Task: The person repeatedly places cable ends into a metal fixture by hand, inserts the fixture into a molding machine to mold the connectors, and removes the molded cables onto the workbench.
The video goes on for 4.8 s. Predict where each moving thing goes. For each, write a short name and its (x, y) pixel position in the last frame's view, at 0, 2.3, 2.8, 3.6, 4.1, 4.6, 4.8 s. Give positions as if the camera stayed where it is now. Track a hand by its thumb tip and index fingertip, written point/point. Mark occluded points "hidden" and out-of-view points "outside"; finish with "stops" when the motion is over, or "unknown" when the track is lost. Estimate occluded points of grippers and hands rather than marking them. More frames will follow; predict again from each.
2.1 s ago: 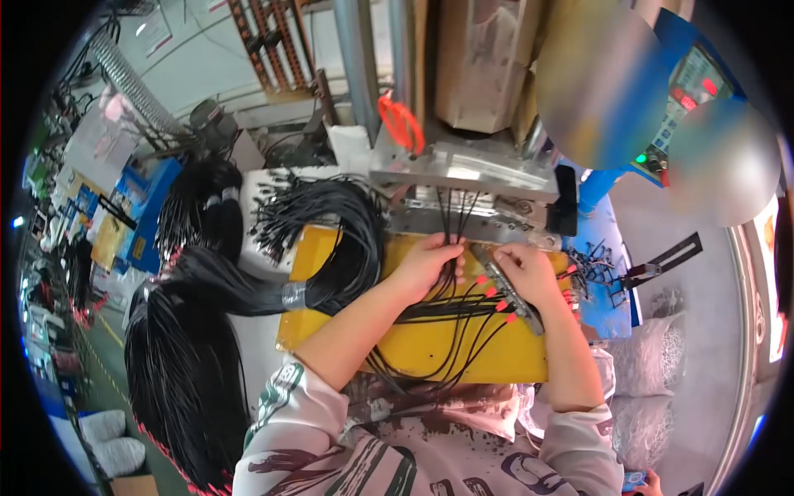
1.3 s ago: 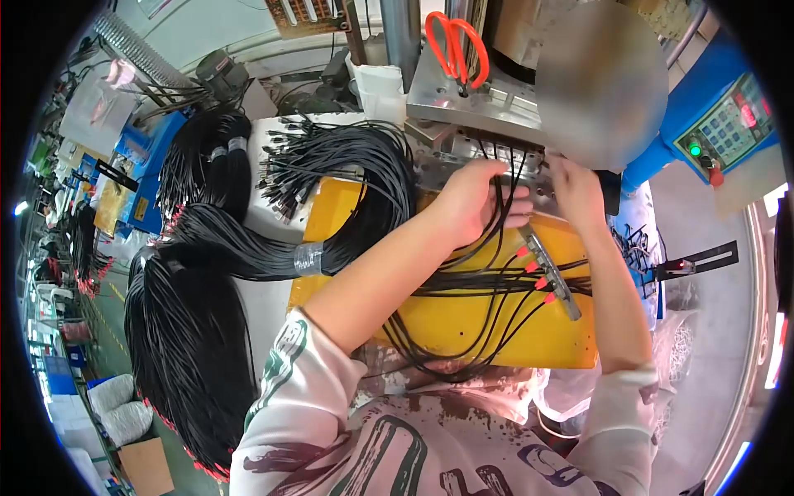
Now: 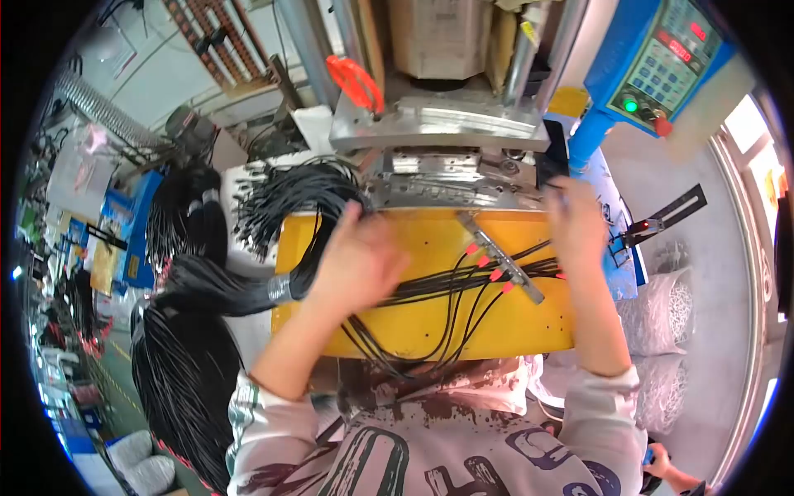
small bunch of black cables: hidden hidden hidden (465, 266) (467, 269) (462, 278) (478, 282)

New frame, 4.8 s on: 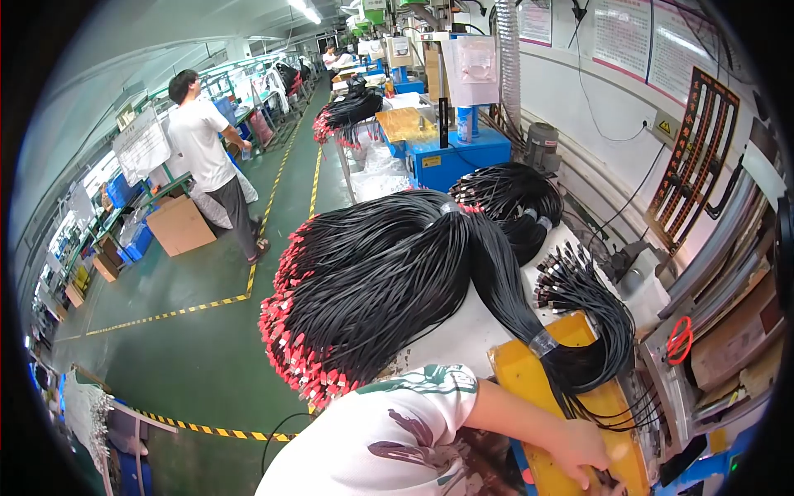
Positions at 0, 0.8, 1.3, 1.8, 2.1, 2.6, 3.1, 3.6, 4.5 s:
metal fixture bar: hidden (657, 434) (644, 458) (660, 421) (657, 427) (653, 432) (647, 432) (646, 432) (623, 470)
small bunch of black cables: (600, 474) (582, 450) (591, 461) (580, 458) (578, 456) (581, 457) (590, 454) (588, 453) (579, 473)
left hand: (594, 467)/(597, 456) (623, 450)/(618, 455) (629, 445)/(630, 445) (623, 448)/(623, 449) (625, 444)/(624, 446) (625, 441)/(623, 444) (637, 425)/(627, 438) (636, 421)/(628, 436) (632, 418)/(624, 423)
right hand: (603, 479)/(596, 479) (641, 440)/(646, 432) (639, 470)/(628, 476) (642, 449)/(647, 437) (636, 449)/(652, 437) (628, 453)/(642, 443) (628, 453)/(637, 445) (627, 454)/(638, 446) (640, 452)/(642, 443)

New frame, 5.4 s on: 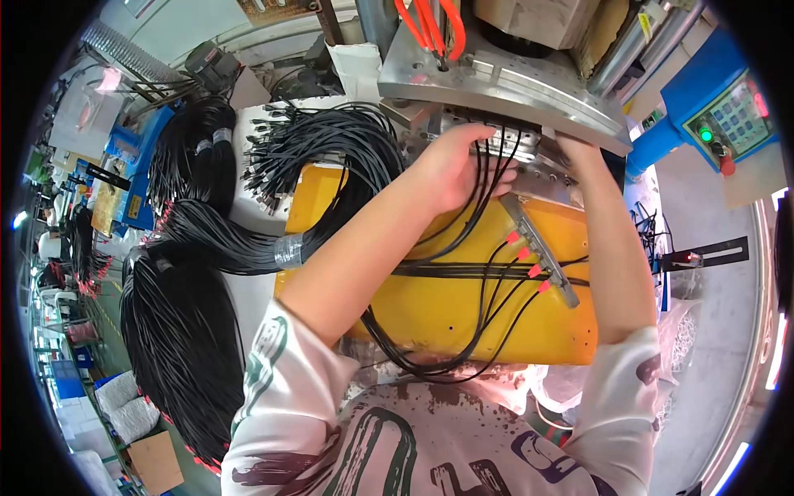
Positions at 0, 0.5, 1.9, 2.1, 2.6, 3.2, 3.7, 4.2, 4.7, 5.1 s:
metal fixture bar: (540, 250) (540, 250) (547, 176) hidden hidden hidden hidden hidden hidden hidden
small bunch of black cables: (486, 180) (477, 158) hidden hidden hidden hidden hidden hidden hidden hidden
small bunch of black cables: (499, 291) (499, 291) (539, 233) (541, 155) (516, 174) (497, 169) (490, 193) stops
large taped bundle of red-tipped black cables: hidden hidden hidden hidden hidden hidden hidden hidden (176, 355) (182, 326)
left hand: (497, 143)/(505, 149) (493, 137)/(500, 135) (553, 296)/(534, 291) (557, 180)/(545, 181) (515, 136)/(490, 112) (514, 255)/(509, 221) (361, 323)/(362, 278) (358, 330)/(348, 280) (342, 344)/(315, 300) (153, 304)/(131, 312)
right hand: (555, 109)/(557, 104) (570, 101)/(560, 96) (583, 200)/(577, 197) (540, 119)/(547, 110) (521, 112)/(528, 98) (522, 147)/(531, 140) (544, 350)/(553, 316) (548, 348)/(552, 315) (544, 360)/(562, 321) (635, 278)/(648, 266)

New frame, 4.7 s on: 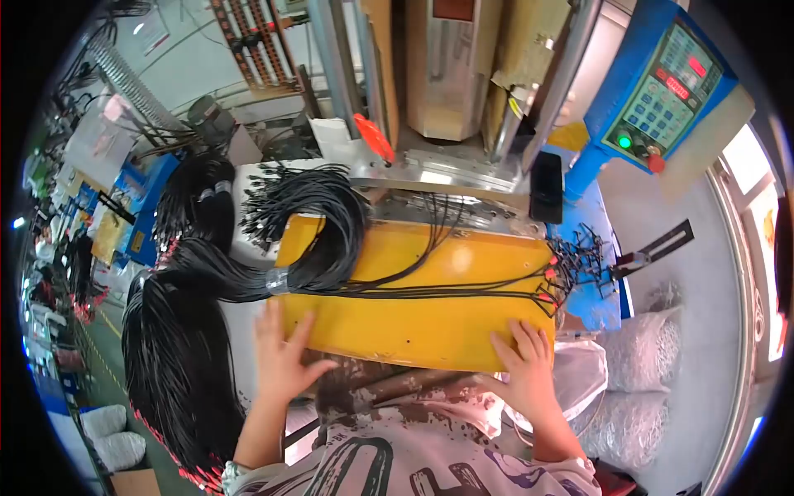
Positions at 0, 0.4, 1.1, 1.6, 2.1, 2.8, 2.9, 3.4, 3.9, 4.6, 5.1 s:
small bunch of black cables: (484, 289) (484, 289) (484, 289) (484, 289) (484, 289) (484, 289) (484, 289) (484, 289) (484, 289) (481, 242) (457, 312)
large taped bundle of red-tipped black cables: (180, 347) (183, 337) (153, 339) (123, 369) hidden (126, 216) (199, 266) (338, 308) (349, 314) (340, 302) (340, 302)
left hand: (317, 355)/(296, 313) (160, 315)/(137, 321) (118, 302)/(130, 300) (65, 354)/(77, 333) unknown
right hand: (497, 366)/(505, 328) (580, 287)/(592, 274) (518, 328)/(519, 310) (511, 289)/(513, 269) (297, 333)/(259, 246) (421, 351)/(369, 382) (476, 320)/(436, 326) (520, 292)/(523, 257) (477, 320)/(488, 286) (502, 346)/(510, 339) (486, 271)/(472, 266)

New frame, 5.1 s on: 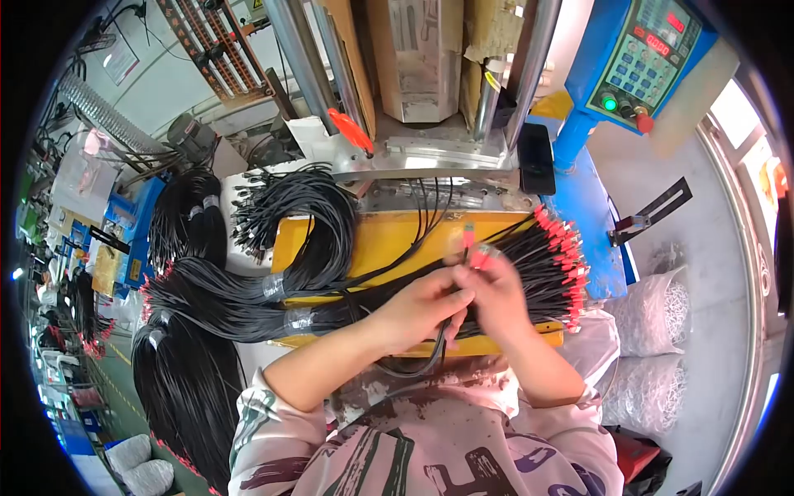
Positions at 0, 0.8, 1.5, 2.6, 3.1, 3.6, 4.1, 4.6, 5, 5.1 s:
metal fixture bar: (490, 198) (500, 232) (441, 182) (436, 203) (438, 203) (435, 207) (464, 247) stops
metal fixture bar: hidden hidden hidden hidden hidden hidden hidden (435, 164) (440, 188) hidden
small bunch of black cables: (431, 213) (431, 213) (431, 213) (431, 213) (431, 213) (431, 213) (431, 197) (424, 207) (405, 257) (410, 263)
small bunch of black cables: (457, 298) (431, 263) (423, 276) (429, 265) (428, 265) (430, 271) (439, 292) stops
black plastic molding runner: hidden hidden hidden hidden hidden hidden hidden (423, 168) (403, 194) (431, 202)
left hand: (467, 292)/(473, 297) (444, 237)/(449, 232) (446, 247)/(450, 249) (437, 229)/(447, 231) (428, 221)/(440, 239) (418, 213)/(435, 221) (439, 169)/(440, 175) (417, 198)/(430, 201) (393, 266)/(417, 268) (400, 275)/(424, 268)
right hand: (481, 252)/(466, 248) (497, 235)/(495, 240) (469, 209)/(460, 197) (451, 241)/(453, 211) (452, 243)/(457, 215) (460, 244)/(460, 221) (473, 161)/(477, 158) (469, 152)/(469, 160) (449, 192)/(457, 185) (422, 198)/(426, 189)

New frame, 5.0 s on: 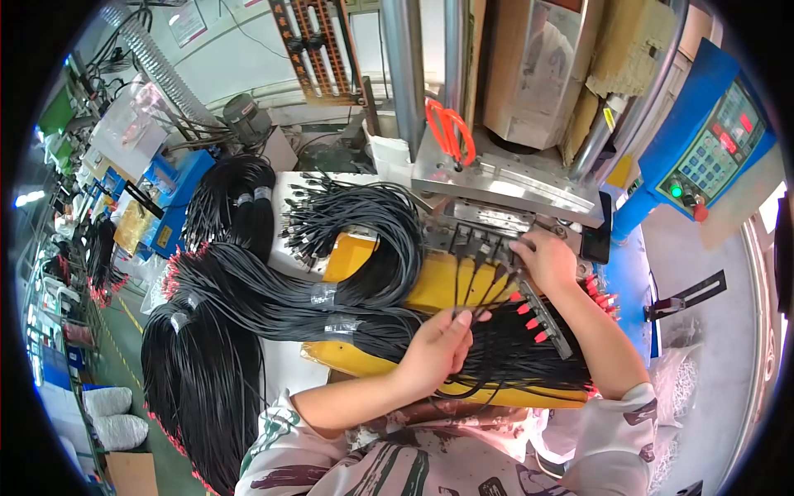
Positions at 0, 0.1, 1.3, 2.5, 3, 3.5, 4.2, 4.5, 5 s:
metal fixture bar: (509, 239) hidden hidden (554, 253) (554, 253) (554, 253) hidden hidden hidden
small bunch of black cables: (499, 347) (499, 347) (535, 234) (508, 245) (503, 252) stops
black plastic molding runner: (484, 244) (504, 255) (630, 284) stops
left hand: (464, 315)/(484, 319) (472, 326)/(493, 323) (549, 252)/(535, 260) (497, 218)/(484, 191) (439, 361)/(441, 309) (379, 368)/(380, 332) (370, 361)/(358, 317) (350, 308)/(341, 287) (483, 333)/(459, 334)
right hand: (519, 247)/(526, 240) (494, 248)/(498, 239) (542, 203)/(544, 197) (521, 217)/(521, 225) (511, 416)/(504, 403) (530, 400)/(527, 392) (529, 410)/(529, 406) (549, 366)/(558, 381) (558, 366)/(562, 381)

